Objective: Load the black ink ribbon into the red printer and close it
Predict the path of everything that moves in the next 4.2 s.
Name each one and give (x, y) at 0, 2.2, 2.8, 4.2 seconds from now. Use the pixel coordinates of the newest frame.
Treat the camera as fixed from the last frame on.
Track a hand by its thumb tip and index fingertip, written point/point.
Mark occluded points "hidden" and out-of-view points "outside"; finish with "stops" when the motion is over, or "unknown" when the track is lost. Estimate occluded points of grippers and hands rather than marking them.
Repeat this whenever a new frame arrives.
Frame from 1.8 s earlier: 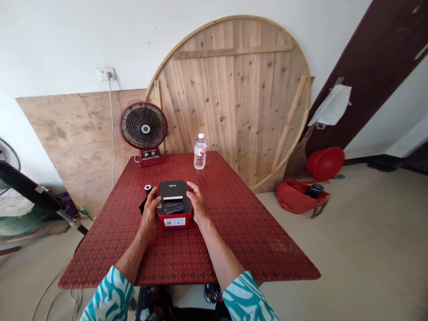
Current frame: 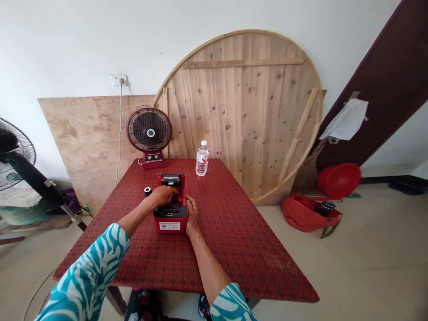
black ink ribbon roll: (172, 197) (134, 200) stops
left hand: (175, 196)/(178, 196) (146, 190)/(147, 186) (173, 203)/(174, 200) (165, 219)/(170, 213)

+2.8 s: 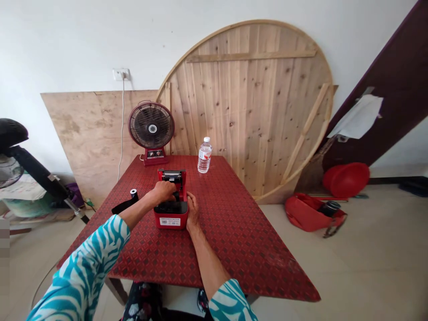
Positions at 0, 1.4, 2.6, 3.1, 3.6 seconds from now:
left hand: (173, 200)/(174, 197) (165, 215)/(171, 209) (157, 198)/(159, 185) (156, 201)/(159, 187) (157, 201)/(159, 187)
right hand: (188, 197)/(185, 193) (187, 178)/(186, 175) (185, 189)/(186, 182) (188, 194)/(185, 190) (188, 194)/(185, 190)

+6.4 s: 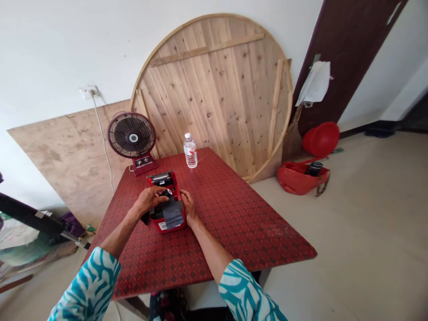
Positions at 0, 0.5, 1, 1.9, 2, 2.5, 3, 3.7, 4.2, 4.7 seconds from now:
black ink ribbon roll: (167, 194) (167, 198) (167, 203) hidden hidden hidden hidden hidden (165, 203) (166, 201)
left hand: (167, 198)/(168, 192) (169, 200)/(172, 200) (165, 209)/(167, 209) (165, 223)/(168, 216) (166, 224)/(168, 217) (154, 201)/(150, 189) (154, 202)/(151, 191) (154, 209)/(151, 195) (154, 212)/(155, 196) (158, 201)/(166, 196)

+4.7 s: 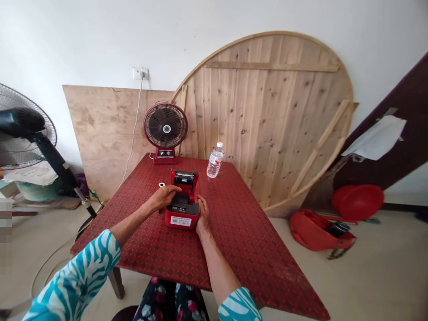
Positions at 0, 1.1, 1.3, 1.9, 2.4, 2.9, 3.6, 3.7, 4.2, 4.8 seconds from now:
black ink ribbon roll: (162, 186) (162, 186) (162, 186) (162, 186) (162, 186) (161, 176) hidden hidden hidden hidden
black ink ribbon roll: (181, 195) (184, 197) (184, 197) (150, 178) (154, 185) stops
left hand: (174, 193)/(182, 191) (182, 201)/(189, 199) (182, 200)/(190, 196) (150, 182)/(152, 174) (157, 187)/(160, 181) (161, 180)/(161, 176) (183, 196)/(185, 194) (182, 198)/(186, 196) (184, 202)/(185, 197) (180, 212)/(183, 211)

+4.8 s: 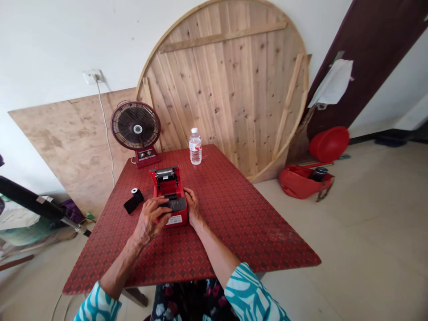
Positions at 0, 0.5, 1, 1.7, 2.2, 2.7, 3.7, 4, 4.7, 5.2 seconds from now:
black ink ribbon roll: hidden hidden hidden hidden hidden hidden (171, 192) (153, 176) (149, 187) (149, 187)
left hand: (169, 215)/(172, 212) (166, 218)/(171, 212) (155, 194)/(152, 183) (155, 202)/(155, 186) (156, 205)/(157, 188) (156, 205)/(156, 189) (171, 198)/(176, 195) (154, 182)/(154, 171) unknown
right hand: (185, 193)/(182, 189) (182, 172)/(178, 176) (181, 187)/(180, 180) (185, 187)/(182, 183) stops

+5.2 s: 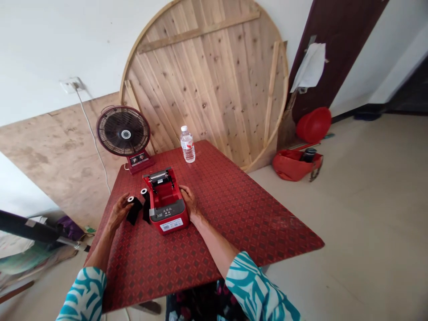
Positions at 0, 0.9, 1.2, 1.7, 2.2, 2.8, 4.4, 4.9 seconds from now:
black ink ribbon roll: (133, 202) (166, 195) (169, 197) (168, 200) (167, 201) hidden (159, 205) (159, 205)
left hand: (136, 202)/(132, 195) (168, 200)/(172, 198) (167, 199)/(169, 196) (167, 207)/(170, 209) (169, 222)/(172, 216) (153, 209)/(157, 201) (157, 216)/(155, 197) (156, 216)/(155, 196)
right hand: (181, 190)/(177, 187) (181, 190)/(177, 187) (181, 190)/(177, 187) (181, 190)/(177, 187) (177, 177)/(174, 175) (177, 187)/(175, 185) unknown

